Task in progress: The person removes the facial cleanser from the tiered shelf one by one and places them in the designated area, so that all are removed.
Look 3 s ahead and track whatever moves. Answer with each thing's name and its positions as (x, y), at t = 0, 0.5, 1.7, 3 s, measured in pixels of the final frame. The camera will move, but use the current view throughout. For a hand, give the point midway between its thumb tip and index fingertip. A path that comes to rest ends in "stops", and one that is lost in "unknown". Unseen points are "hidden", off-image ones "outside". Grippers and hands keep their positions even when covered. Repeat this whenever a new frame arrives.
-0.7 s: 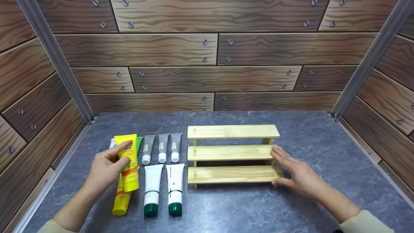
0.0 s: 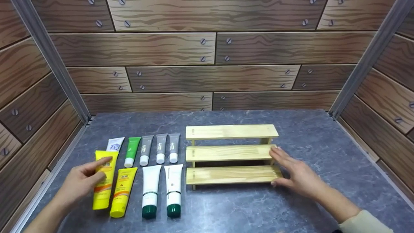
yellow facial cleanser tube: (104, 179) (98, 192) (98, 199) (95, 199)
left hand: (118, 167) (115, 179) (117, 184) (111, 184)

